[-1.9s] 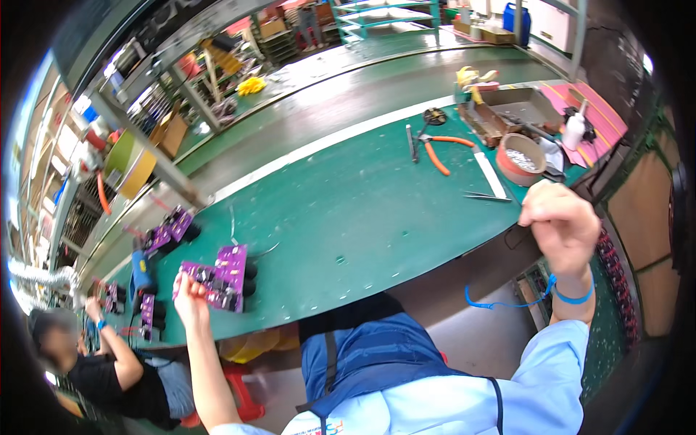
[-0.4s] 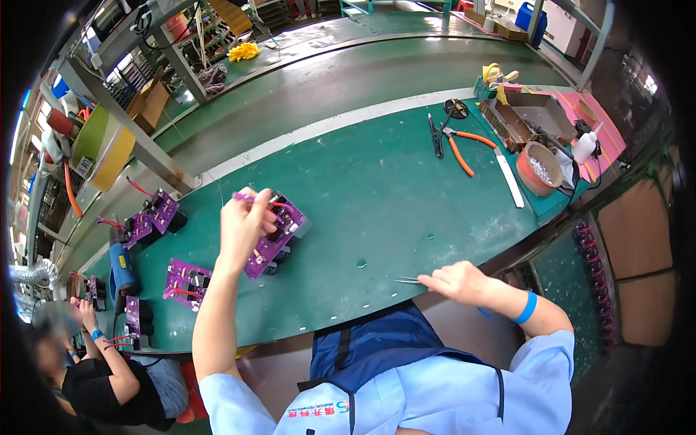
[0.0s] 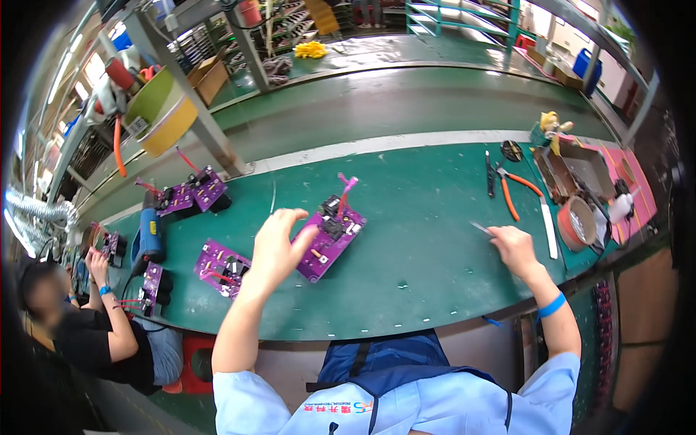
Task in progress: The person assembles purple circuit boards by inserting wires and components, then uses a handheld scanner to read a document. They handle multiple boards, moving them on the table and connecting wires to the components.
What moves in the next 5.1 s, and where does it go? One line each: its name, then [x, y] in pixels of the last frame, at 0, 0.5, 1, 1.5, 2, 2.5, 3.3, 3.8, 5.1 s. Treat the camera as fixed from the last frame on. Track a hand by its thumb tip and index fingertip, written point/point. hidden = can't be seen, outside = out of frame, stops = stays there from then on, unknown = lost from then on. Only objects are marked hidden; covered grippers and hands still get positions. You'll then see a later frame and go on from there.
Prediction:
purple circuit board with red wires: [329, 239] [342, 237] [351, 262] [358, 253] [358, 247] [360, 245] [333, 244] [335, 245] [364, 242]
metal tweezers: [483, 229] [509, 231] [509, 231] [509, 231] [509, 231] [504, 225] [369, 269] [351, 306] [497, 247]
left hand: [317, 235]/[303, 215] [337, 263]/[329, 217] [341, 288]/[353, 262] [346, 276]/[357, 242] [360, 276]/[366, 236] [355, 272]/[356, 222] [352, 262]/[303, 233] [360, 262]/[303, 234] [377, 266]/[365, 220]
right hand: [495, 241]/[494, 230] [436, 237]/[433, 223] [395, 290]/[394, 284] [392, 260]/[393, 255] [380, 245]/[375, 239] [508, 226]/[514, 223] [384, 280]/[381, 269] [372, 310]/[363, 300] [381, 224]/[380, 232]

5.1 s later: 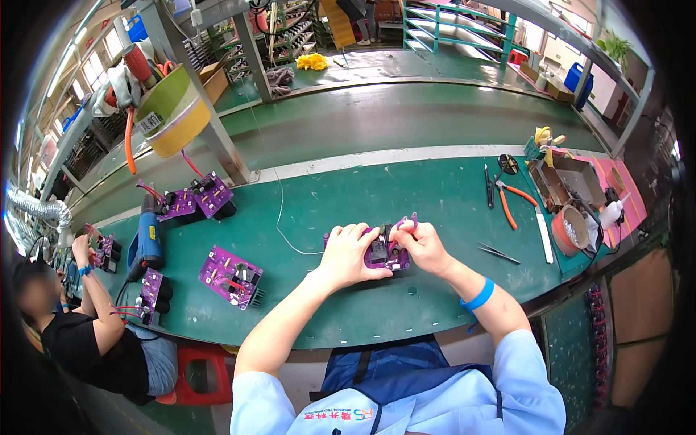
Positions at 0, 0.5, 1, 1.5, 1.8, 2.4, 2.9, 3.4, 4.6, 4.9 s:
purple circuit board with red wires: [375, 250] [371, 254] [367, 251] [366, 253] [359, 252] [366, 254] [365, 253] [365, 252] [402, 259] [410, 255]
left hand: [387, 274]/[375, 229] [390, 282]/[377, 231] [331, 244]/[333, 235] [336, 248]/[341, 241] [336, 245]/[333, 232] [365, 237]/[366, 233] [366, 231]/[365, 232] [328, 217]/[330, 210] [358, 253]/[361, 257] [363, 251]/[368, 261]
right hand: [394, 232]/[392, 240] [404, 254]/[399, 255] [410, 240]/[403, 227] [387, 281]/[398, 223] [382, 266]/[380, 236] [390, 261]/[387, 234] [391, 260]/[387, 232] [388, 266]/[406, 216] [416, 259]/[403, 260] [411, 232]/[406, 242]

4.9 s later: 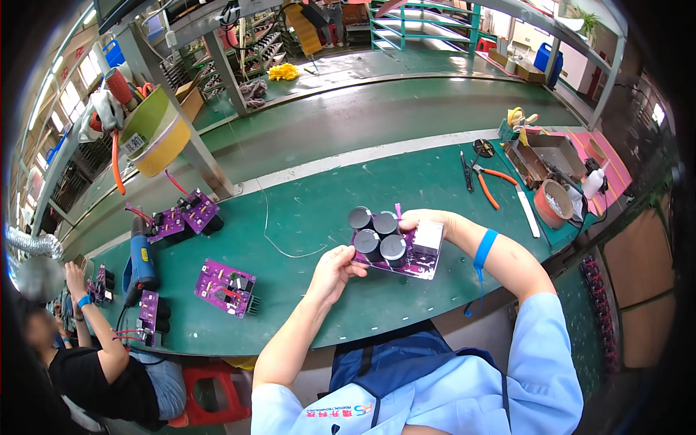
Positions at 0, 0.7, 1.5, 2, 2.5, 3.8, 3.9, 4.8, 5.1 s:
purple circuit board with red wires: [396, 245] [391, 243] [437, 156] [432, 173] [432, 152] stops
purple circuit board with red wires: [226, 288] [226, 288] [226, 288] [228, 291] [291, 272] [353, 248] [348, 253] [340, 253] [338, 245]
left hand: [351, 247]/[356, 256] [344, 251]/[357, 254] [196, 301]/[196, 295] [225, 313]/[226, 266] [301, 299]/[283, 255] [357, 259]/[339, 225] [325, 244]/[314, 222] [306, 247]/[310, 234] [293, 241]/[307, 228]
right hand: [395, 223]/[391, 234] [391, 224]/[385, 233] [442, 139]/[441, 151] [426, 159]/[428, 159] [429, 168]/[435, 152] [382, 217]/[372, 205] [398, 219]/[389, 201] [363, 260]/[341, 244] [345, 241]/[333, 224]

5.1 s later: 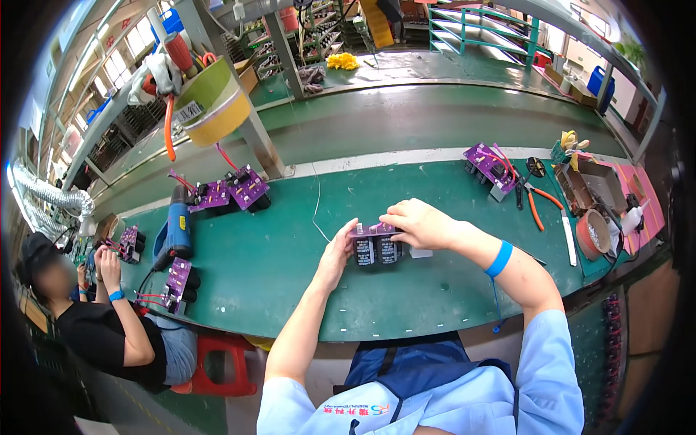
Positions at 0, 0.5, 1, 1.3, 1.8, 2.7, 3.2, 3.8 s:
purple circuit board with red wires: [386, 243] [399, 255] [410, 252] [412, 248] [409, 251] [467, 174] stops
purple circuit board with red wires: [248, 188] [248, 188] [248, 188] [248, 188] [248, 188] [246, 189] [247, 190] [276, 265]
left hand: [342, 232]/[357, 220] [365, 233]/[366, 230] [378, 208]/[392, 221] [383, 208]/[390, 243] [380, 211]/[393, 236] [257, 213]/[247, 194] [266, 198]/[264, 195] [277, 286]/[262, 251]
right hand: [394, 239]/[384, 221] [404, 235]/[399, 249] [421, 233]/[412, 247] [424, 240]/[412, 258] [421, 234]/[415, 247] [466, 191]/[462, 172] [461, 192]/[463, 170] [461, 194]/[463, 171]

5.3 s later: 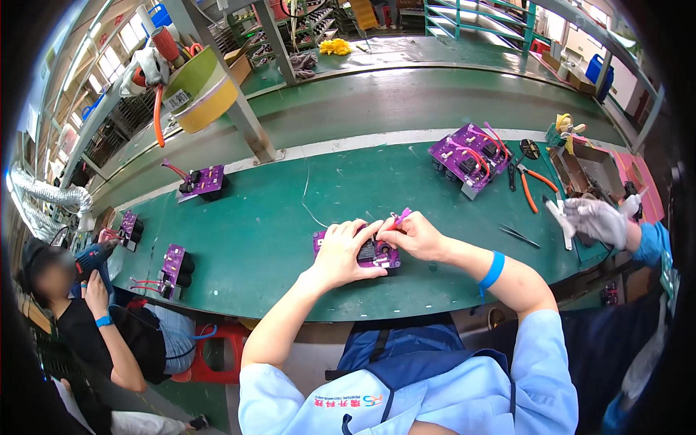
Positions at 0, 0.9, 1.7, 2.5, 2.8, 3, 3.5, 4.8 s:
purple circuit board with red wires: [361, 249] [365, 259] [356, 265] [356, 260] [355, 257] [356, 257] [355, 245] [354, 248]
left hand: [383, 273]/[379, 222] [379, 284]/[366, 246] [383, 286]/[373, 261] [374, 276]/[380, 253] [374, 268]/[376, 256] [372, 281]/[376, 266] [296, 241]/[293, 233] [335, 229]/[339, 233]
right hand: [382, 237]/[379, 241] [384, 296]/[382, 287] [408, 289]/[400, 285] [415, 271]/[405, 265] [413, 270]/[403, 266] [415, 273]/[405, 269] [397, 239]/[395, 233] [397, 231]/[395, 223]

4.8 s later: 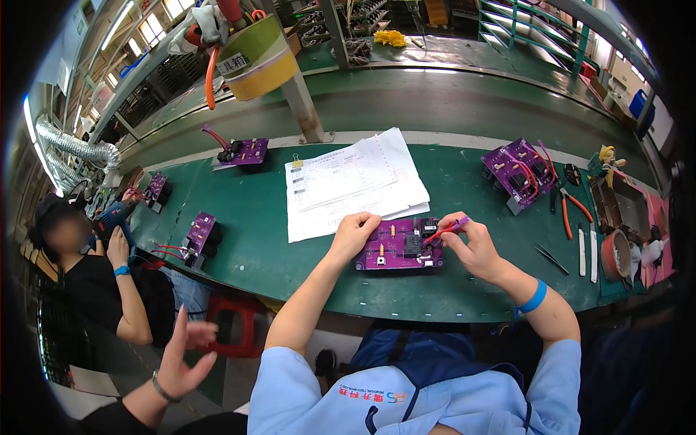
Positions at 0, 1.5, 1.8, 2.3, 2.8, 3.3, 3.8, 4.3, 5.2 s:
purple circuit board with red wires: [399, 245] [390, 243] [418, 220] [488, 185] [473, 193] [474, 192] [485, 191] stops
clipped stack of white papers: [355, 187] [355, 184] [346, 180] [356, 182] [355, 180] [356, 181] [357, 178] [375, 171] [405, 164]
left hand: [377, 221]/[380, 227] [354, 227]/[352, 206] [351, 224]/[349, 205] [353, 224]/[348, 206] [349, 224]/[345, 208] [352, 225]/[349, 210] [324, 206]/[304, 204] [319, 213]/[293, 200] [355, 186]/[341, 173]
right hand: [444, 235]/[443, 226] [414, 261]/[389, 229] [440, 229]/[416, 206] [521, 176]/[476, 180] [479, 218]/[483, 187] [469, 214]/[485, 180] [431, 244]/[429, 224] [389, 230]/[375, 211] [416, 220]/[412, 215]

